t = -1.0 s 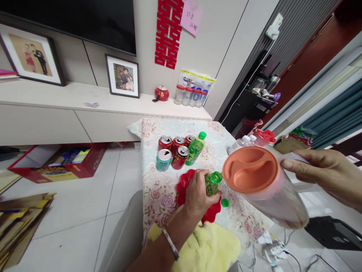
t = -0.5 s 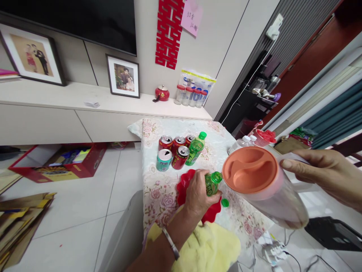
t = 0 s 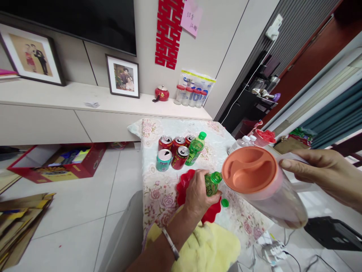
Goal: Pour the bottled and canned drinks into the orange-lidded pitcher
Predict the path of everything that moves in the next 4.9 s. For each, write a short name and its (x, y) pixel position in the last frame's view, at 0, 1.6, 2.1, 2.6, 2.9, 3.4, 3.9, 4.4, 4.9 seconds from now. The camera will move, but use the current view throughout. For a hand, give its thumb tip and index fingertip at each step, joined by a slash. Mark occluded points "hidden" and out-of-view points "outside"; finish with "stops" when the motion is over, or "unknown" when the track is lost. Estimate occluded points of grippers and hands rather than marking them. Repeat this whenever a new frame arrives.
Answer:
clear pitcher with orange lid: (266, 187) (263, 185) (254, 181) (250, 160) (239, 160) (242, 164) stops
green plastic bottle: (211, 185) (211, 185) (210, 185) (208, 186) (206, 184) (206, 185) (204, 184) stops
green bottle cap: (225, 202) (225, 202) (225, 202) (225, 202) (225, 202) (225, 202) (225, 202) (229, 204) (225, 182)
left hand: (216, 192)/(209, 173) (216, 192)/(209, 173) (215, 191)/(208, 173) (213, 190)/(207, 173) (212, 190)/(206, 172) (215, 192)/(206, 173) (214, 192)/(202, 172) stops
right hand: (278, 164)/(285, 176) (279, 163)/(284, 175) (279, 161)/(289, 176) (273, 152)/(264, 155) (254, 155)/(248, 155) (252, 161)/(247, 160) (220, 205)/(224, 197) (225, 205)/(223, 197) (219, 184)/(218, 176)

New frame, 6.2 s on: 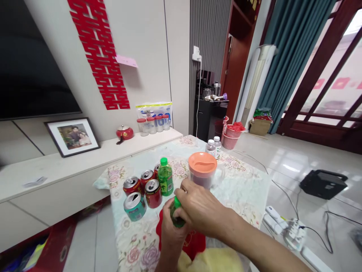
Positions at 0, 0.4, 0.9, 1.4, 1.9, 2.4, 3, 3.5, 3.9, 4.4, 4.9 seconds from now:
right hand: (179, 206)/(179, 203) (181, 205)/(179, 206) (184, 204)/(179, 207) (187, 203)/(178, 208) (178, 204)/(183, 202) (180, 201)/(181, 203) (179, 205)/(177, 205) (177, 204)/(180, 203) (185, 205)/(179, 209) (184, 197)/(173, 201) (179, 204)/(181, 204)

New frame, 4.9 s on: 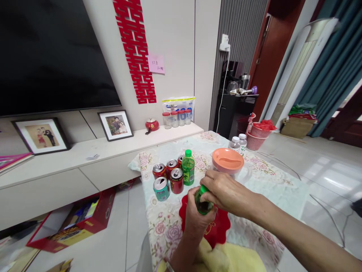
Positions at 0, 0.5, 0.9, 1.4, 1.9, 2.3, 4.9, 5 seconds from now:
yellow towel: (227, 258) (227, 258) (227, 258) (227, 258) (227, 258) (227, 258) (213, 203) (214, 200)
left hand: (212, 206)/(201, 190) (213, 206)/(201, 189) (214, 206)/(201, 189) (213, 205)/(201, 189) (213, 206)/(201, 189) (215, 205)/(201, 189) (203, 201)/(201, 191) (201, 199)/(201, 191)
right hand: (204, 193)/(205, 194) (205, 191)/(206, 194) (206, 192)/(207, 193) (203, 194)/(206, 190) (202, 193)/(202, 191) (205, 191)/(201, 190) (204, 204)/(208, 187) (204, 208)/(211, 189)

